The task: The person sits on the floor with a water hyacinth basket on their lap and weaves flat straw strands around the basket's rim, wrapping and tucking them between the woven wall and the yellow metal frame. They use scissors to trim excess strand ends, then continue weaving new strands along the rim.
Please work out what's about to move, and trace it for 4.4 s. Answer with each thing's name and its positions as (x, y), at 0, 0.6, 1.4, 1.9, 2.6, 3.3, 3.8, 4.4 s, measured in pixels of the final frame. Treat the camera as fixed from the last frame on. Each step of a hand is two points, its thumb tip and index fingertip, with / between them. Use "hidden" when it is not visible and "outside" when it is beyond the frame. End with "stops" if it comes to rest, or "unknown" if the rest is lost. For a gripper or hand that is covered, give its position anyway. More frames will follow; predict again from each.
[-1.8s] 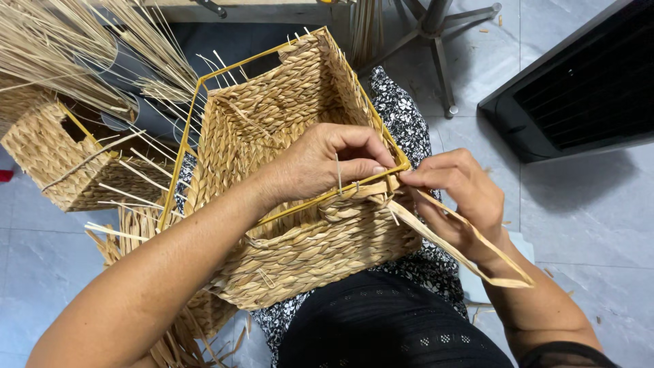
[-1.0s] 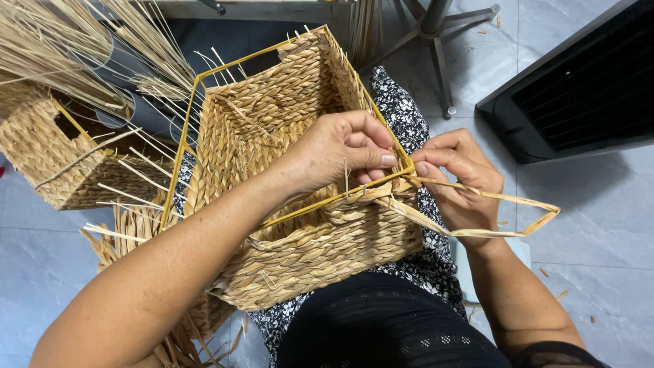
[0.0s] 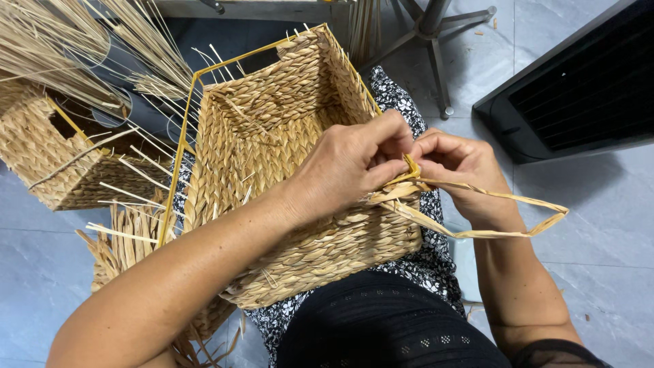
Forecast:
long pale straw strand: (521, 210) (436, 144) (431, 98) (498, 91) (476, 192) (519, 181) (527, 172) (464, 165)
left hand: (407, 164)/(399, 148) (395, 149)/(399, 150) (375, 153)/(396, 164) (353, 178)/(399, 159) (406, 174)/(384, 173) (406, 170)/(389, 167) (402, 167)/(387, 162) (395, 167)/(388, 173)
right hand: (413, 166)/(410, 161) (478, 95)/(479, 99) (424, 115)/(413, 131) (511, 81)/(493, 92) (495, 196)/(491, 184) (507, 200)/(474, 198) (647, 156)/(626, 165) (482, 159)/(465, 154)

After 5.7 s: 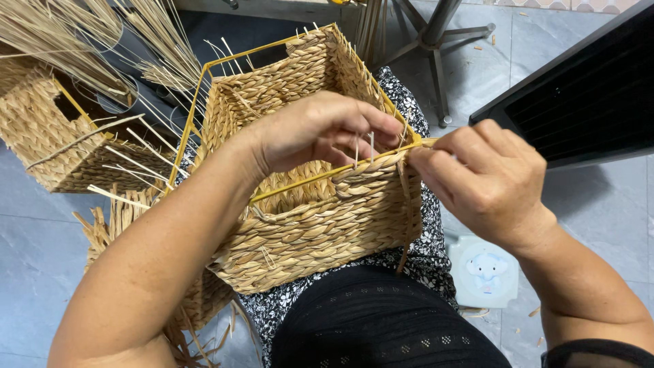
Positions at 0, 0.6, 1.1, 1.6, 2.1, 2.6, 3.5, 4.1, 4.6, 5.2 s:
woven basket with yellow metal rim: (300, 167) (298, 167) (302, 166) (302, 165) (301, 165) (304, 164) (336, 131) (286, 87) (293, 76) (304, 127)
long pale straw strand: (427, 144) (418, 145) (384, 139) (388, 143) (360, 131) (361, 139) hidden hidden hidden hidden
brownish straw strand: (409, 215) (409, 215) (409, 215) (409, 215) (415, 177) (423, 138) hidden hidden hidden (314, 177)
left hand: (364, 125)/(394, 129) (395, 149)/(403, 150) (304, 104)/(284, 102) (353, 135)/(340, 149) (329, 127)/(321, 138) (331, 131)/(344, 107) (461, 93)/(437, 95) (310, 103)/(325, 109) (310, 154)/(317, 151) (307, 206)/(310, 201)
right hand: (415, 152)/(430, 162) (427, 157)/(421, 147) (447, 145)/(436, 136) (436, 147)/(431, 141) (418, 188)/(425, 179) (428, 133)/(423, 129) (412, 181)/(429, 143) (353, 97)/(359, 84) (377, 123)/(383, 118) (356, 187)/(353, 181)

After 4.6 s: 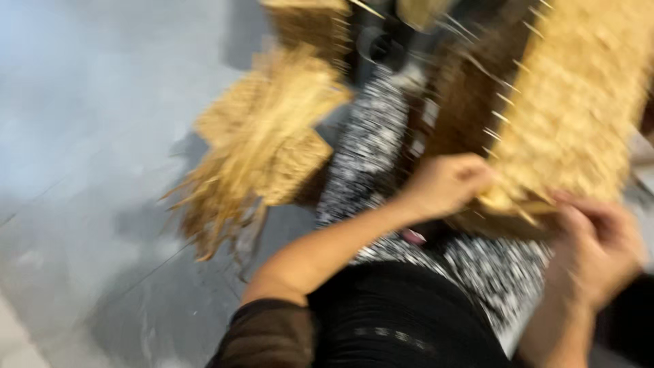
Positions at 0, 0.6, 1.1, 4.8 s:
woven basket with yellow metal rim: (547, 112) (523, 160) (522, 165) (480, 122)
brownish straw strand: hidden (577, 233) (572, 205) (470, 193)
left hand: (490, 180)/(489, 181) (447, 213)/(449, 211) (451, 213)/(451, 211) (476, 182)/(495, 169)
right hand: (566, 209)/(579, 211) (524, 242)/(524, 236) (530, 207)/(515, 200) (478, 184)/(489, 179)

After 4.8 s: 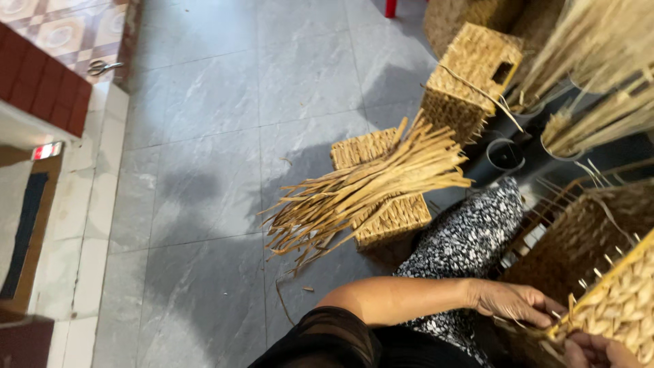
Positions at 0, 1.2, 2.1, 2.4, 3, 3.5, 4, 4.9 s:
woven basket with yellow metal rim: (598, 276) outside (636, 293) (640, 292) outside (637, 335) stops
brownish straw strand: (557, 342) (531, 323) (557, 265) (550, 265) (518, 281) (497, 277) (553, 267) (514, 320)
left hand: (577, 333)/(604, 333) (532, 304)/(543, 310) (574, 244)/(581, 249) (561, 245)/(566, 248) (521, 227)/(531, 230) (498, 252)/(508, 248) (554, 247)/(561, 239) (512, 329)/(526, 333)
right hand: (566, 338)/(581, 340) (563, 356)/(561, 345) (565, 359)/(562, 348) (563, 361)/(559, 348) (575, 367)/(572, 358) outside outside outside

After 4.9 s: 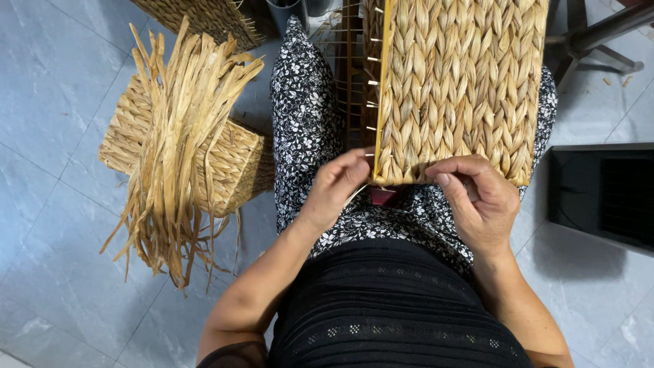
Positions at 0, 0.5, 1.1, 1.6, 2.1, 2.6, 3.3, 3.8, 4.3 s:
woven basket with yellow metal rim: (445, 90) (444, 91) (446, 90) (445, 88) (447, 89) (446, 91) (445, 86) (430, 59) (447, 36)
brownish straw strand: (368, 155) (357, 87) (345, 105) (346, 105) (356, 97) (353, 100) hidden hidden hidden
left hand: (369, 167)/(384, 154) (373, 133)/(382, 134) (361, 133)/(367, 133) (362, 132)/(364, 132) (367, 139)/(371, 137) (366, 132)/(370, 128) (371, 125)/(381, 114) (348, 196)/(351, 174) (354, 167)/(361, 169)
right hand: (443, 173)/(442, 167) (440, 172)/(442, 167) (439, 171)/(439, 165) (409, 167)/(402, 150) (387, 174)/(389, 149) (427, 152)/(424, 145) (439, 156)/(432, 147) outside outside

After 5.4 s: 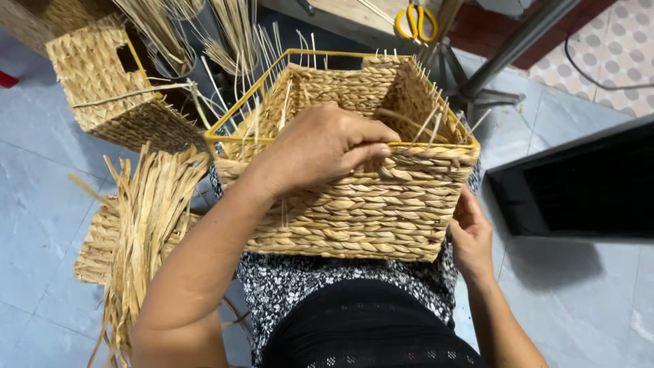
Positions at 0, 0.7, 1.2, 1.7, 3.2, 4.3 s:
woven basket with yellow metal rim: (345, 158) (354, 168) stops
large gray-handled metal scissors: hidden (536, 216) (518, 198) (517, 198) (518, 169) (444, 236)
left hand: (389, 149)/(396, 145) (453, 161)/(454, 144) (454, 162)/(443, 166) (454, 158)/(436, 167) (474, 144)/(470, 137) (426, 165)/(424, 157)
right hand: (448, 211)/(461, 177) (515, 248)/(549, 202) (521, 209)/(529, 180) (517, 209)/(524, 178) (527, 211)/(514, 153) (460, 225)/(450, 208)

